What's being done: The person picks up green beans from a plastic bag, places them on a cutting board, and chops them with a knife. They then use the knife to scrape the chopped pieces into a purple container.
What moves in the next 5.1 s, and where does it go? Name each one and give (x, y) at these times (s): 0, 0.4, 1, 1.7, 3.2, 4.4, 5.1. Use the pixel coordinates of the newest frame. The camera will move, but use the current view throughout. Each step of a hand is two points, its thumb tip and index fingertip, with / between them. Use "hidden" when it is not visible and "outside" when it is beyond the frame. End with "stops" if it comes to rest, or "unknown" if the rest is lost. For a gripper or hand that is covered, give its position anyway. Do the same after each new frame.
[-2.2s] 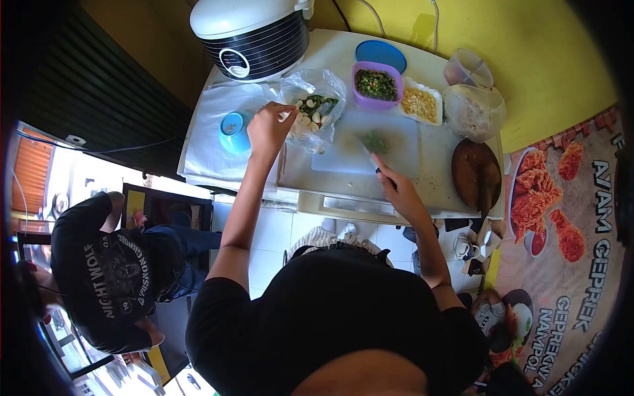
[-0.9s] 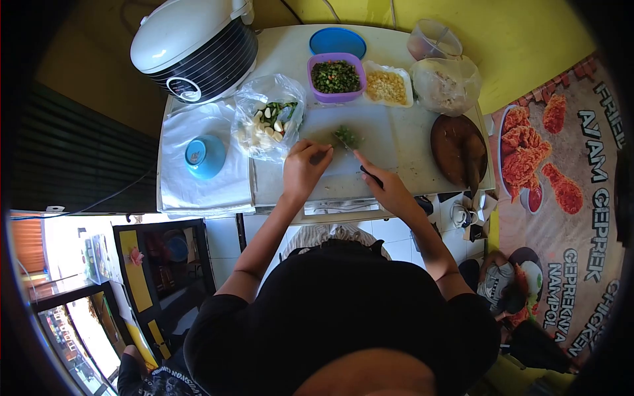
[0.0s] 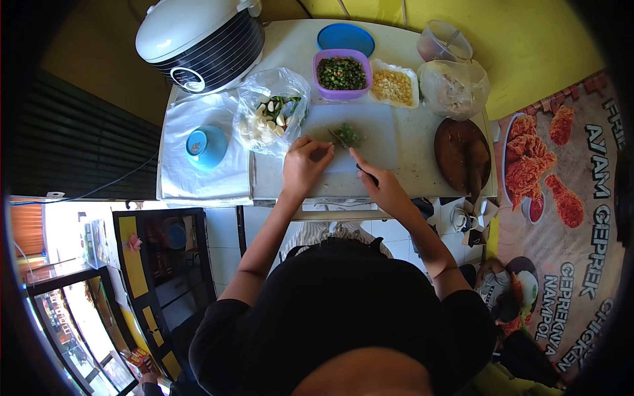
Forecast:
green bean: hidden hidden hidden hidden (267, 112) (331, 147) (331, 146)
left hand: (330, 150)/(326, 145) (329, 150)/(326, 144) (326, 148)/(322, 141) (325, 149)/(321, 143) (268, 115)/(260, 112) (328, 151)/(322, 151) (328, 150)/(324, 147)

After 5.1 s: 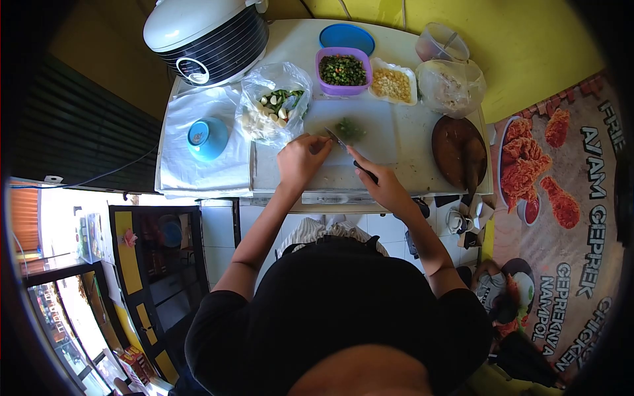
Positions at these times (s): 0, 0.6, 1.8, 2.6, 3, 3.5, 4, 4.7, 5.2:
black-handled kitchen knife: (352, 156) (345, 155) (349, 160) (366, 144) (363, 139) (352, 137) (344, 153) (357, 149) (357, 152)
green bean: hidden hidden hidden hidden hidden hidden (284, 110) (326, 138) (330, 144)
left hand: (328, 143)/(324, 140) (329, 144)/(326, 141) (323, 141)/(319, 138) (332, 141)/(333, 135) (277, 120)/(276, 112) (276, 111)/(273, 109) (284, 112)/(277, 109) (322, 142)/(322, 135) (326, 153)/(326, 138)
right hand: (358, 173)/(351, 145) (353, 173)/(342, 145) (357, 180)/(346, 154) (370, 162)/(365, 136) (369, 158)/(361, 133) (360, 154)/(350, 130) (356, 169)/(343, 148) (365, 166)/(356, 143) (362, 170)/(357, 145)

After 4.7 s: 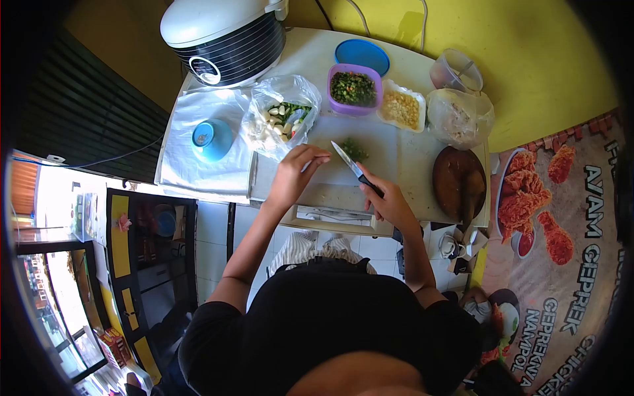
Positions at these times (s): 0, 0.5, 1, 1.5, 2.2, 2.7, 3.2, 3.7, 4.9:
black-handled kitchen knife: (358, 170) (358, 175) (357, 176) (350, 172) (352, 175) (353, 178) (349, 174) (353, 180) (426, 180)
left hand: (323, 160)/(325, 154) (326, 171)/(329, 157) (333, 167)/(331, 158) (333, 167)/(333, 159) (332, 166)/(331, 159) (331, 167)/(330, 159) (331, 166)/(327, 161) (330, 166)/(326, 162) (335, 169)/(338, 151)
right hand: (363, 189)/(358, 165) (360, 193)/(358, 167) (360, 195)/(357, 167) (354, 192)/(348, 167) (357, 195)/(352, 171) (358, 196)/(355, 169) (353, 192)/(349, 165) (359, 199)/(353, 173) (417, 193)/(423, 186)

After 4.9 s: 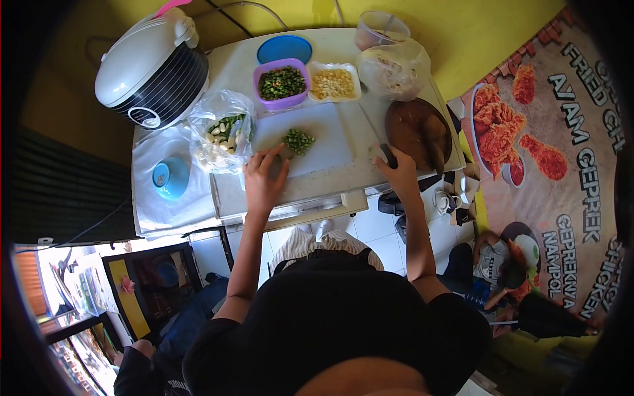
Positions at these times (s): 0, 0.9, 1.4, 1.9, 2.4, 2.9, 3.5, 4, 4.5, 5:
black-handled kitchen knife: (380, 142) (315, 116) (366, 128) (293, 129) (283, 131) (289, 124) (299, 117) (302, 155) (311, 168) (305, 167)
green bean: hidden (287, 157) (287, 156) (284, 153) (287, 151) (288, 143) (285, 140) (277, 160) (283, 159) (283, 159)
left hand: (287, 164)/(283, 145) (283, 162)/(280, 157) (282, 162)/(280, 157) (279, 160)/(277, 154) (282, 156)/(278, 149) (284, 150)/(280, 143) (282, 147)/(278, 137) (279, 168)/(273, 162) stops
right hand: (375, 157)/(380, 149) (316, 134)/(316, 131) (364, 144)/(370, 141) (296, 144)/(299, 140) (289, 151)/(292, 150) (291, 143)/(295, 143) (298, 133)/(300, 127) (313, 169)/(301, 149) (320, 181)/(306, 161) (316, 181)/(302, 161)

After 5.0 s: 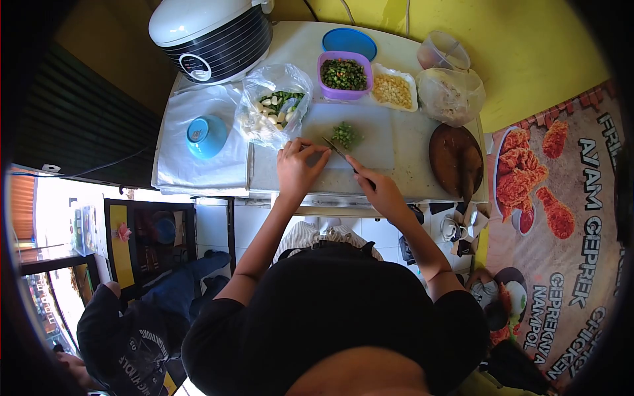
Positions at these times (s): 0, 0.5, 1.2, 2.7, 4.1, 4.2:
black-handled kitchen knife: (350, 162) (379, 145) (374, 156) (358, 150) (379, 83) (381, 86)
left hand: (327, 154)/(323, 149) (338, 143)/(334, 129) (349, 157)/(340, 115) (347, 142)/(347, 127) (345, 75)/(349, 66) (343, 77)/(347, 63)
right hand: (357, 179)/(349, 156) (380, 158)/(378, 136) (375, 168)/(373, 148) (361, 165)/(358, 142) (381, 94)/(375, 73) (381, 99)/(377, 77)

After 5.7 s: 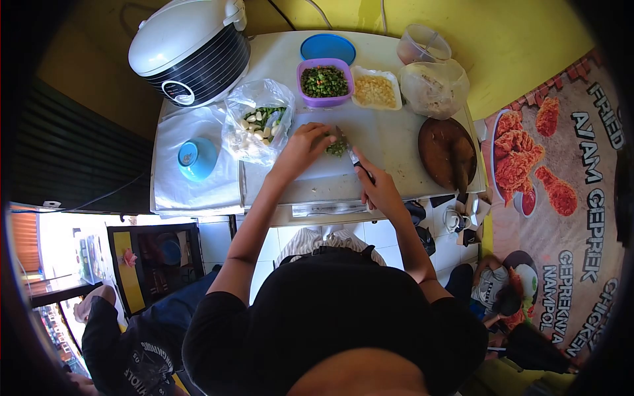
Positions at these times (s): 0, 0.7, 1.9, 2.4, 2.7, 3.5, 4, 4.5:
black-handled kitchen knife: (355, 159) (350, 159) (351, 97) (353, 81) (359, 86) (365, 163) (349, 167) (347, 166)
pile of chopped green beans: (337, 148) (337, 144) (332, 78) (332, 74) hidden hidden hidden hidden
left hand: (330, 141)/(329, 127) (338, 151)/(335, 135) (329, 86)/(327, 72) (324, 76)/(325, 67) (317, 76)/(322, 70) (334, 156)/(330, 131) (337, 158)/(330, 141) (335, 153)/(331, 141)
right hand: (356, 173)/(354, 151) (351, 174)/(349, 151) (351, 112)/(346, 86) (357, 93)/(352, 73) (362, 97)/(359, 77) (367, 176)/(365, 155) (350, 182)/(348, 158) (347, 182)/(345, 159)

